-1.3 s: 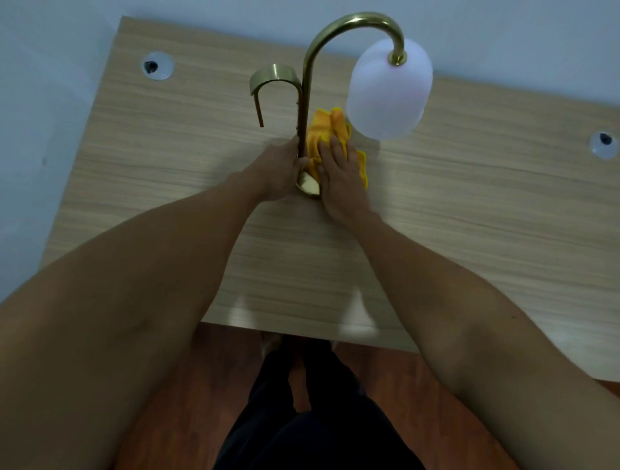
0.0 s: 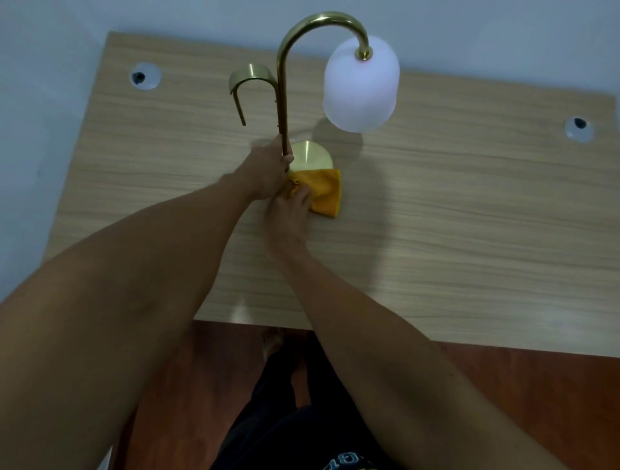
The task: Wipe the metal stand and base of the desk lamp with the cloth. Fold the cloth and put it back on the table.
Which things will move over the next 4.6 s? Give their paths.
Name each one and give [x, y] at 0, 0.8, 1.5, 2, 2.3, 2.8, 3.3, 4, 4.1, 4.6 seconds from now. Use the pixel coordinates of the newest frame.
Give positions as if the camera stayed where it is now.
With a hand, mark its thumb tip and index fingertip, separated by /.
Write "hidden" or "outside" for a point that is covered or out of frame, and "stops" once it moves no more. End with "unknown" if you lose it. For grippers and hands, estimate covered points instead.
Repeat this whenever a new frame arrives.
yellow-orange cloth: [319, 190] [296, 212] [340, 205] [497, 190] [529, 251] [497, 242] [508, 215] [562, 217] [565, 221] [498, 287]
left hand: [289, 155]/[289, 153] [270, 180]/[260, 189] [323, 170]/[315, 177] [508, 170]/[468, 189] [579, 180]/[579, 211] [537, 176]/[525, 202] [508, 169]/[489, 189] [558, 207]/[537, 200] [563, 204]/[543, 199] [488, 252]/[475, 255]
right hand: [287, 197]/[290, 184] [304, 167]/[274, 189] [351, 203]/[348, 175] [537, 194]/[526, 182] [599, 217]/[591, 244] [573, 229]/[538, 246] [596, 199]/[607, 160] outside outside [553, 262]/[549, 263]

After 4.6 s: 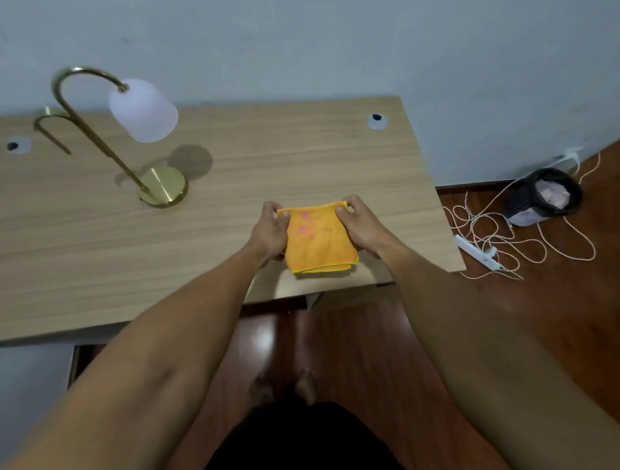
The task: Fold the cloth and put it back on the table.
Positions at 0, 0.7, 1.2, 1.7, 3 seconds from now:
yellow-orange cloth: [318, 238] [328, 245] [323, 246] [329, 245] [329, 245]
left hand: [286, 209]/[282, 214] [319, 246]/[311, 235] [293, 258]/[276, 231] [178, 258]/[164, 236] [143, 255]/[126, 231]
right hand: [338, 207]/[339, 209] [346, 219]/[348, 219] [343, 231]/[343, 222] [237, 236]/[240, 226] [180, 249]/[198, 221]

